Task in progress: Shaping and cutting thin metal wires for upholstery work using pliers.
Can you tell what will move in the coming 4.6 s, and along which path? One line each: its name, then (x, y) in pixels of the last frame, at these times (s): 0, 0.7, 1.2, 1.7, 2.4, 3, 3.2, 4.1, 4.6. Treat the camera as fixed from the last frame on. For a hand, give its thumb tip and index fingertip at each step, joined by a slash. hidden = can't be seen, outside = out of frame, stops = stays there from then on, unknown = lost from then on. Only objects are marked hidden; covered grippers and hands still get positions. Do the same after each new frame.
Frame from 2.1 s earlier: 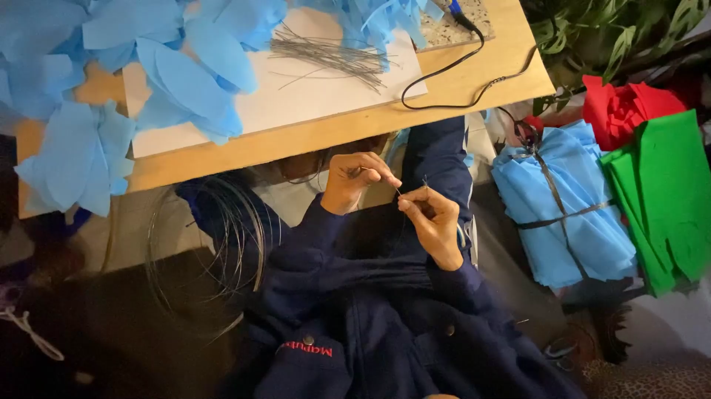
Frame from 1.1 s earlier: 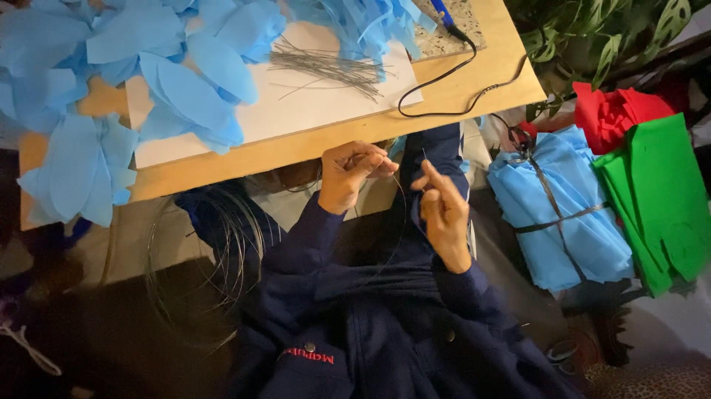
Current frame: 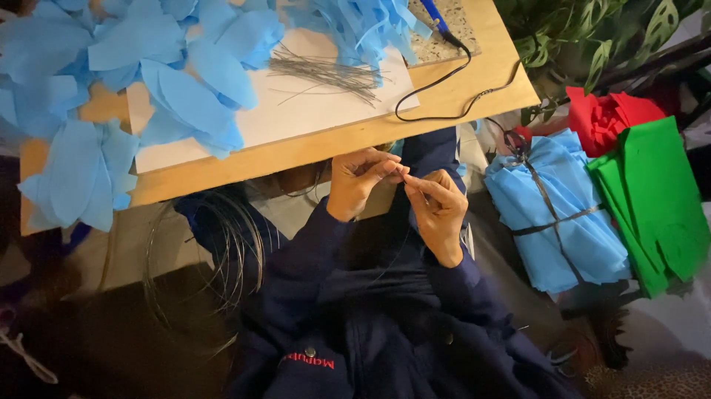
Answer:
thin metal wire strands: (403, 175) (400, 177) (397, 176) (394, 176) (393, 176) (384, 182) (379, 186) (379, 187) (378, 192)
left hand: (395, 160)/(399, 156) (393, 162)/(395, 157) (390, 161)/(394, 158) (387, 160)/(391, 157) (386, 160)/(390, 157) (369, 155)/(372, 157) (367, 156)/(370, 158) (365, 162)/(366, 168) (363, 162)/(366, 165)
right hand: (407, 184)/(406, 175) (403, 183)/(402, 176) (401, 183)/(399, 178) (401, 184)/(398, 176) (402, 185)/(397, 176) (391, 196)/(389, 191) (386, 202)/(385, 196) (386, 202)/(385, 194) (385, 209)/(385, 203)

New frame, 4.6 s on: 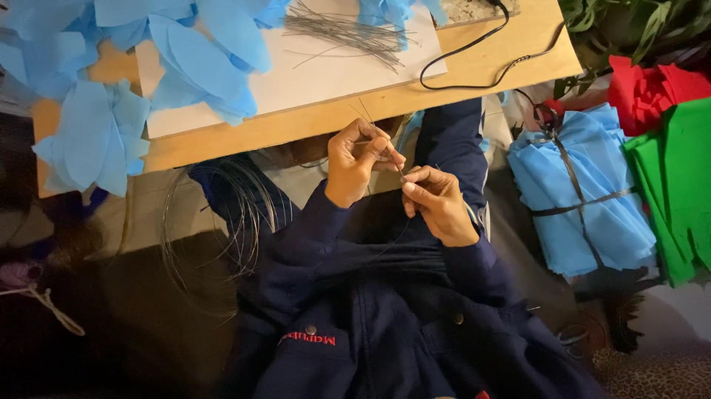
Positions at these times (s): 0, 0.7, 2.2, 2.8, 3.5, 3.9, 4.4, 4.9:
thin metal wire strands: (398, 167) (389, 160) (399, 168) (408, 170) (400, 160) (413, 164) (411, 180) (402, 174)
needle-nose pliers with blue and cream handles: (470, 209) (470, 209) (470, 209) (470, 209) (470, 209) (470, 209) (458, 193) (485, 196)
left hand: (384, 135)/(386, 139) (368, 124)/(369, 127) (371, 147)/(374, 150) (404, 161)/(404, 163) (371, 147)/(374, 150) (386, 159)/(390, 162) (381, 176)/(384, 178) (371, 173)/(373, 176)
right hand: (404, 186)/(404, 180) (393, 193)/(405, 169) (406, 173)/(406, 168) (414, 172)/(414, 171) (437, 178)/(427, 164) (458, 165)/(438, 163) (446, 218)/(465, 211) (474, 209)/(474, 214)

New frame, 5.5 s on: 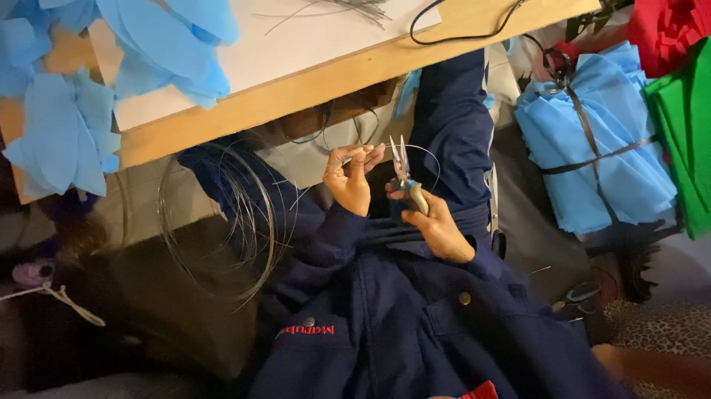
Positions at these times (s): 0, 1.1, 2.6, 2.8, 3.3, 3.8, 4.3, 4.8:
thin metal wire strands: (389, 146) (387, 150) (389, 162) (386, 167) (404, 171) (410, 167) (411, 172) (411, 175)
needle-nose pliers with blue and cream handles: (405, 183) (406, 170) (411, 174) (408, 178) (391, 209) (410, 224) (462, 163) (437, 167)
left hand: (360, 149)/(364, 152) (360, 152)/(362, 159) (373, 162)/(380, 171) (366, 159)/(372, 167) (403, 160)/(404, 163) (412, 164)/(414, 169) (425, 176)/(425, 180) (431, 188)/(430, 190)
right hand: (397, 209)/(390, 188) (393, 191)/(394, 187) (399, 187)/(398, 191) (399, 193)/(401, 195) (391, 235)/(395, 206) (416, 250)/(404, 232) (450, 181)/(463, 171) (423, 166)/(424, 163)

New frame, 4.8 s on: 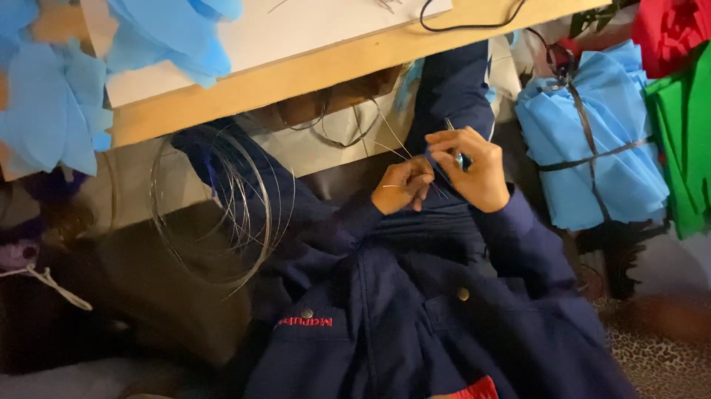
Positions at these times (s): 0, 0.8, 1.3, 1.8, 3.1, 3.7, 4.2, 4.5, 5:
thin metal wire strands: (413, 163) (400, 154) hidden hidden hidden hidden hidden hidden hidden
left hand: (433, 177)/(432, 179) (429, 176)/(423, 196) (418, 161)/(420, 163) (412, 153)/(415, 157) (417, 137)/(415, 152) (433, 123)/(425, 137) (428, 125)/(426, 135) (432, 130)/(433, 143) (430, 131)/(432, 144)
right hand: (428, 153)/(430, 150) (400, 158)/(401, 154) unknown

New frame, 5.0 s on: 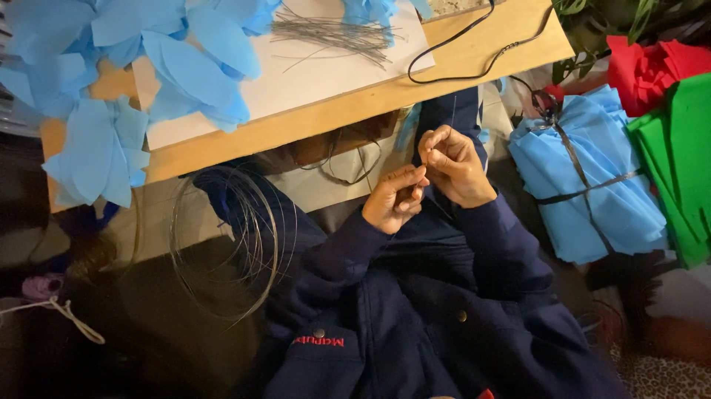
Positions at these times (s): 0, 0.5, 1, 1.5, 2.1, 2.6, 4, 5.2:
thin metal wire strands: (425, 165) (386, 142) (347, 143) (368, 157) (374, 154) (378, 158) (339, 154) (352, 136)
left hand: (422, 169)/(425, 180) (384, 126)/(388, 129) (324, 110)/(328, 115) (343, 120)/(345, 124) (370, 151)/(371, 149) (375, 155)/(376, 152) (332, 143)/(335, 146) (293, 125)/(302, 132)
right hand: (427, 152)/(428, 146) (399, 174)/(399, 170) (372, 194)/(372, 174) (401, 198)/(392, 185) (400, 167)/(393, 158) (385, 171)/(382, 162) (389, 191)/(387, 188) (435, 172)/(413, 157)

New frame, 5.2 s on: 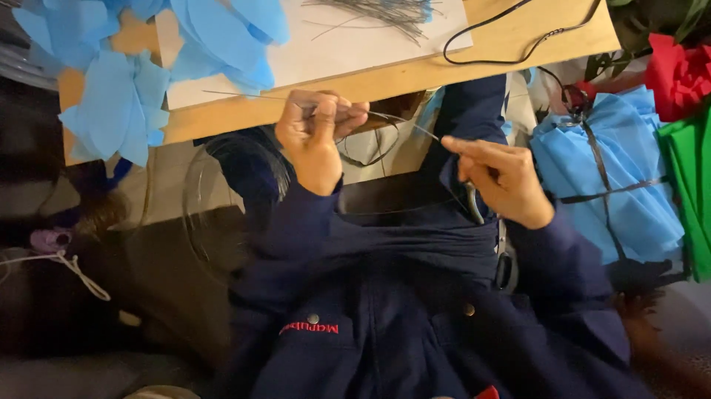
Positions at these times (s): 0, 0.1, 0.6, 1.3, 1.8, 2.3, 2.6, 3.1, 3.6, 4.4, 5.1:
needle-nose pliers with blue and cream handles: (470, 194) (470, 194) (470, 194) (470, 194) (484, 173) (462, 192) (431, 193) (425, 171) (423, 173) (427, 178) (423, 192)
thin metal wire strands: (383, 115) (401, 127) (404, 152) (408, 163) (410, 166) (398, 156) (396, 157) (399, 164) (398, 166) (402, 170) (398, 176)
left hand: (325, 98)/(333, 106) (341, 110)/(350, 118) (371, 145)/(377, 147) (376, 156)/(380, 158) (374, 159)/(380, 162) (362, 156)/(367, 159) (359, 159)/(365, 160) (369, 166)/(375, 166) (372, 167)/(379, 168) (378, 171)/(386, 172) (383, 165)/(391, 175)
right hand: (464, 161)/(443, 143) (472, 161)/(451, 146) (428, 158)/(418, 151) (449, 173)/(454, 156) (464, 195)/(484, 195) (436, 232)/(443, 229) (413, 227)/(406, 213) (403, 205)/(403, 200) (404, 204)/(408, 198) (402, 197)/(408, 208) (397, 210)/(404, 215)

